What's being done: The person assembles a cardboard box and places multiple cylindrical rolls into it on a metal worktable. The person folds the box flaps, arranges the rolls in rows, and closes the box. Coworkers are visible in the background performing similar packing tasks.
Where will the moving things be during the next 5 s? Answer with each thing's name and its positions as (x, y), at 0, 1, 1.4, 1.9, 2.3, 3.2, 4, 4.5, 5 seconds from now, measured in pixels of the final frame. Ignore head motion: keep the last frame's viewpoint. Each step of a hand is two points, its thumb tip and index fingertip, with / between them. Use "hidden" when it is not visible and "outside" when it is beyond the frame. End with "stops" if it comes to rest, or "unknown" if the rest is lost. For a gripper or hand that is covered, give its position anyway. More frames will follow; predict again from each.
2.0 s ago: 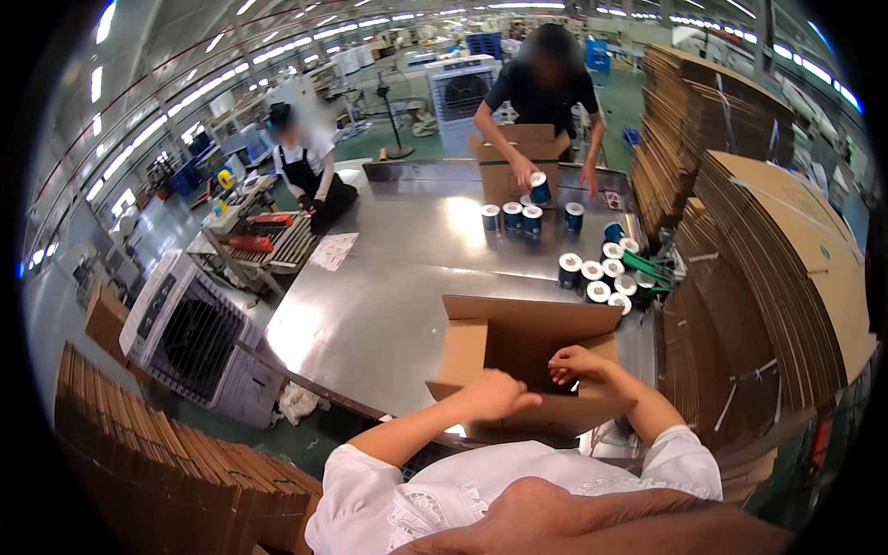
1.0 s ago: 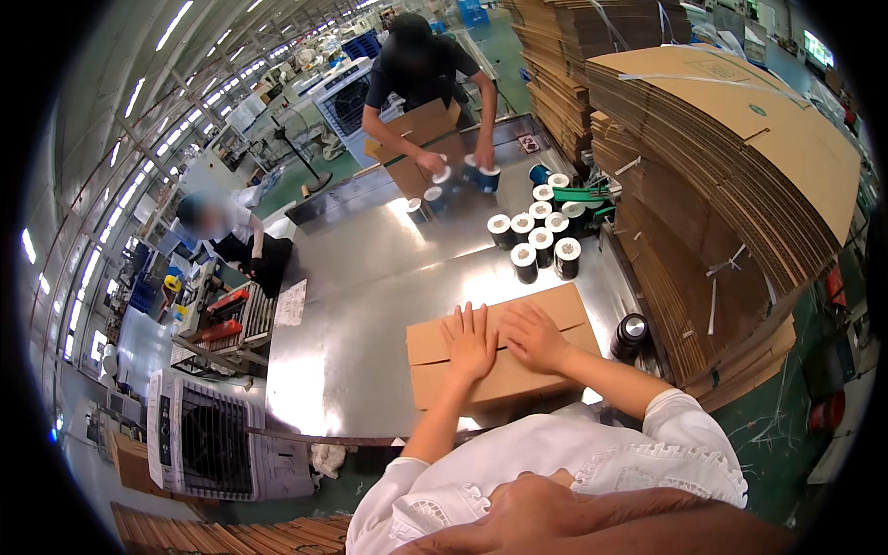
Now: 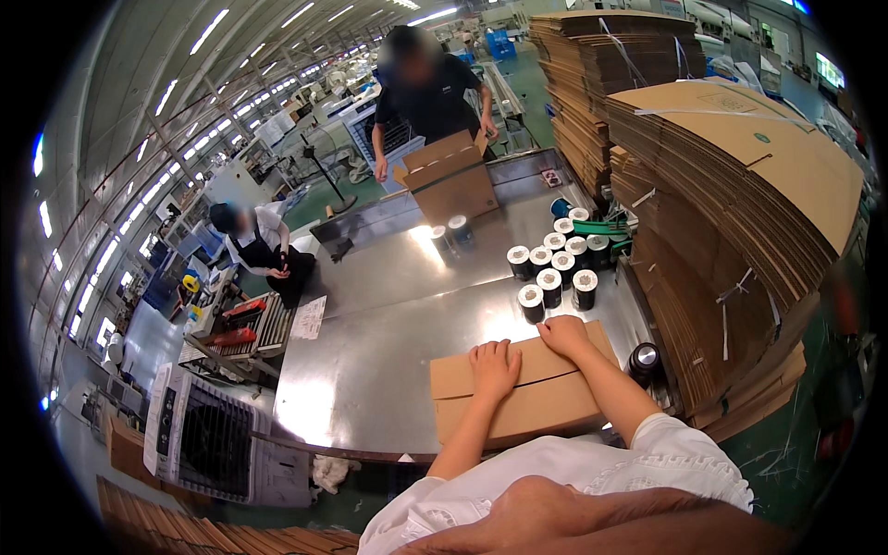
brown cardboard box: (520, 386) (525, 387) (525, 387) (488, 381) (458, 381) (492, 372) (522, 400) (527, 392) (520, 382)
left hand: (517, 353)/(507, 341) (521, 353)/(511, 340) (516, 353)/(501, 337) (437, 369)/(418, 354) (378, 388)/(394, 383) (417, 386)/(425, 387) (472, 346)/(460, 330) (503, 364)/(497, 363) (492, 366)/(504, 353)
right hand: (540, 326)/(549, 332) (543, 327)/(552, 332) (542, 327)/(550, 332) (584, 346)/(593, 346) (535, 364)/(528, 353) (566, 339)/(577, 311) (599, 387)/(606, 377) (599, 374)/(611, 377) (582, 306)/(595, 283)

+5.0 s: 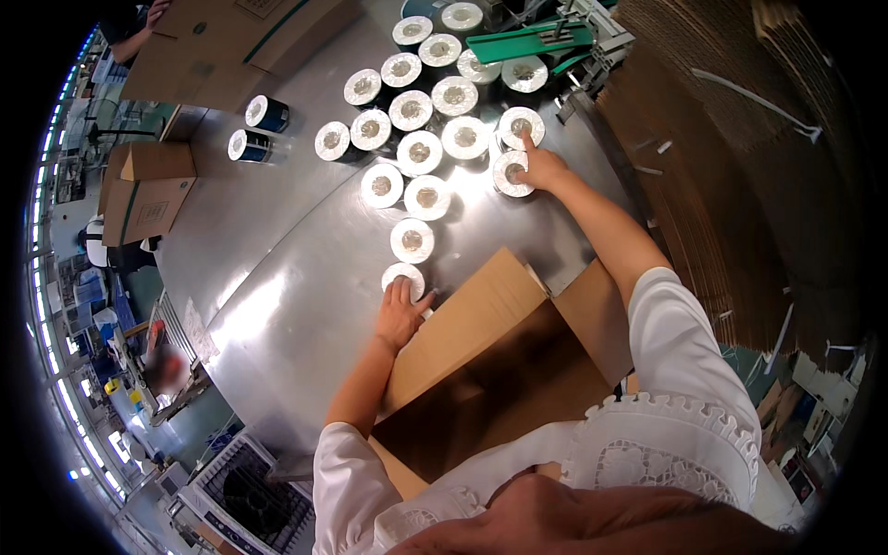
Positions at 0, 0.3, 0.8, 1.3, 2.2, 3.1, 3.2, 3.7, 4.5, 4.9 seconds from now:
pair of blue wrapped rolls: (401, 296) (374, 291) (436, 413) (421, 387) (421, 387) (421, 387) (421, 387) (421, 387) hidden hidden
pair of blue wrapped rolls: (518, 151) (535, 157) (520, 411) (451, 383) (455, 373) (455, 373) (455, 373) (455, 373) hidden hidden
pair of blue wrapped rolls: (419, 219) (419, 219) (419, 219) (419, 219) (312, 329) (487, 361) stops
pair of blue wrapped rolls: hidden hidden (467, 196) (467, 196) (598, 155) (528, 341) stops
pair of blue wrapped rolls: hidden hidden hidden hidden hidden (449, 155) (449, 155) (450, 163) (403, 410) (398, 410)
pair of blue wrapped rolls: hidden hidden hidden hidden hidden (519, 125) (519, 125) (532, 153) (441, 398) (433, 399)
left hand: (420, 314)/(428, 291) (376, 300)/(362, 293) (445, 425)/(435, 408) (433, 355)/(441, 339) (298, 346)/(298, 320) (435, 302)/(430, 299) (447, 227)/(437, 202) (463, 170)/(453, 151) (417, 411)/(419, 400) (387, 230)/(362, 216)
right hand: (518, 177)/(527, 129) (537, 170)/(539, 132) (579, 428)/(550, 410) (459, 418)/(450, 407) (623, 184)/(625, 135) (530, 254)/(525, 245) (546, 150)/(533, 122) (536, 167)/(533, 136) (451, 406)/(441, 381) (481, 157)/(501, 141)

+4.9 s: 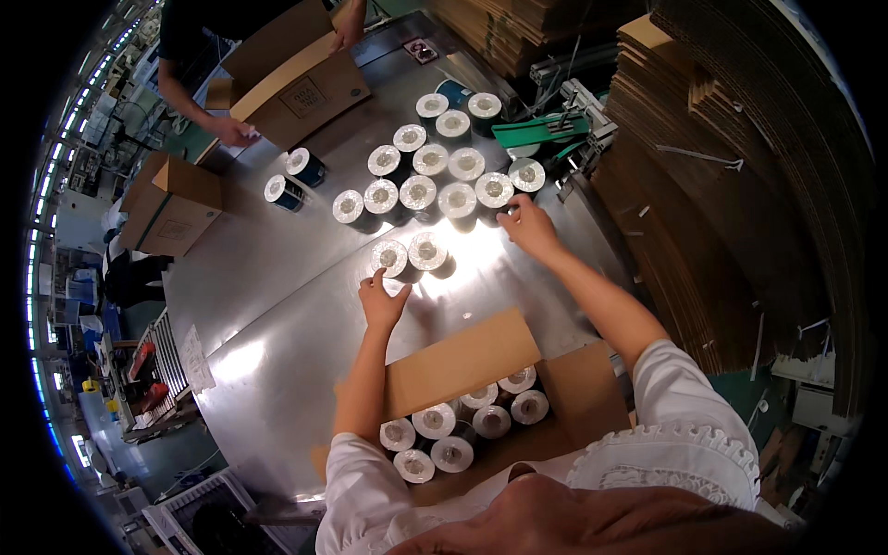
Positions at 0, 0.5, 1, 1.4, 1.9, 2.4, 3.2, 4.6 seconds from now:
pair of blue wrapped rolls: (409, 257) (407, 268) (490, 442) (477, 421) (473, 415) stops
pair of blue wrapped rolls: (509, 185) (509, 194) (505, 407) (517, 405) (516, 401) stops
pair of blue wrapped rolls: (401, 197) (401, 197) (401, 197) (401, 197) (388, 209) (374, 280) (382, 471) (377, 463)
pair of blue wrapped rolls: (462, 185) (462, 185) (462, 185) (462, 185) (440, 206) (447, 224) (425, 458) (419, 449)
pair of blue wrapped rolls: hidden hidden hidden hidden hidden (462, 185) (462, 185) (378, 302)
pair of blue wrapped rolls: hidden hidden hidden hidden (512, 188) (512, 188) (512, 188) (568, 273)
left hand: (405, 286)/(383, 272) (399, 268)/(388, 266) (507, 437)/(499, 405) (477, 427)/(485, 411) (406, 210)/(391, 199) (348, 298)/(344, 283) (394, 455)/(386, 445) (383, 332)/(377, 295)
right hand: (493, 225)/(508, 213) (503, 203)/(522, 181) (570, 421)/(547, 384) (510, 425)/(509, 410) (447, 216)/(436, 187) (443, 236)/(441, 215) (436, 470)/(420, 442) (574, 284)/(580, 255)

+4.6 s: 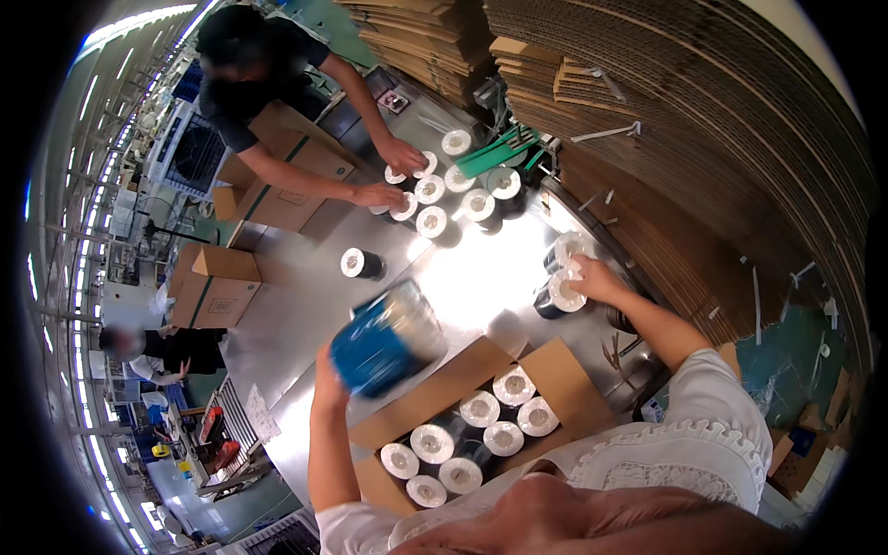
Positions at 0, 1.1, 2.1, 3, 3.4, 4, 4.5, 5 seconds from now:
brown cardboard box: (472, 433) (461, 430) (409, 457) (260, 480) stops
brown cardboard box: hidden outside outside outside outside (702, 106) (488, 487) (513, 489)
pair of blue wrapped rolls: (386, 340) (485, 426) hidden hidden hidden hidden hidden hidden
pair of blue wrapped rolls: (562, 275) (528, 402) hidden hidden hidden hidden hidden hidden
left hand: (380, 363)/(374, 335) (428, 491)/(399, 480) (495, 447)/(439, 438) (528, 388)/(520, 358) unknown
right hand: (569, 284)/(571, 255) (536, 357)/(549, 344) (486, 437)/(486, 424) (605, 425)/(605, 414) (644, 431)/(645, 419) (766, 434)/(775, 427) (687, 495)/(740, 483) (616, 480)/(610, 473)

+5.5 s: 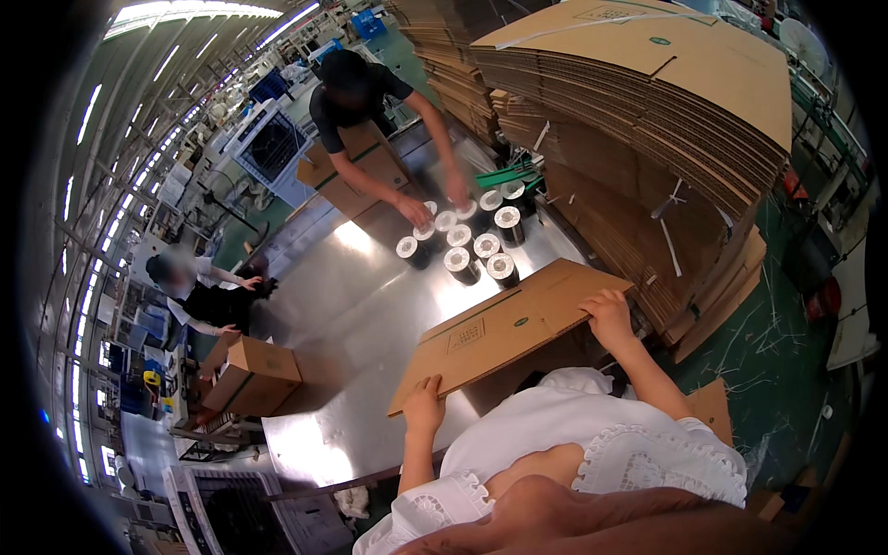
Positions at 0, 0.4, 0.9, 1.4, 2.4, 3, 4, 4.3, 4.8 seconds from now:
brown cardboard box: (511, 333) (507, 309) (498, 293) (489, 281) (468, 300) (487, 370) (492, 370) stops
left hand: (442, 395)/(441, 377) (430, 359)/(435, 346) (420, 328)/(426, 321) (419, 320)/(422, 314) (392, 349)/(397, 338) (464, 393)/(459, 382) (466, 388)/(456, 364) stops
right hand: (591, 318)/(581, 309) (581, 273)/(572, 267) (557, 242)/(552, 242) (543, 241)/(542, 243) (513, 256)/(512, 256) (539, 294)/(537, 298) stops

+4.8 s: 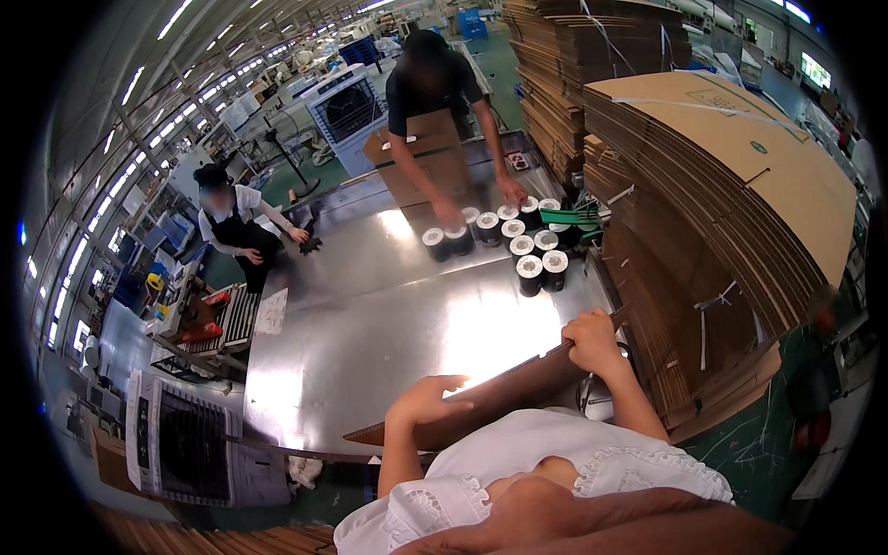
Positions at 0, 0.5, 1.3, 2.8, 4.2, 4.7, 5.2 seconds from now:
brown cardboard box: (499, 395) (498, 393) (484, 381) (504, 356) (429, 379) (470, 376) (508, 381)
left hand: (469, 405)/(466, 379) (467, 402)/(465, 376) (396, 351)/(392, 359) (497, 402)/(497, 416) (385, 379)/(376, 355) (364, 386)/(383, 386) (421, 374)/(418, 358)
right hand: (576, 344)/(570, 343) (574, 339)/(570, 340) (582, 349)/(551, 331) (544, 328)/(540, 340) (485, 356)/(492, 333) (455, 372)/(452, 363) (404, 438)/(423, 439)

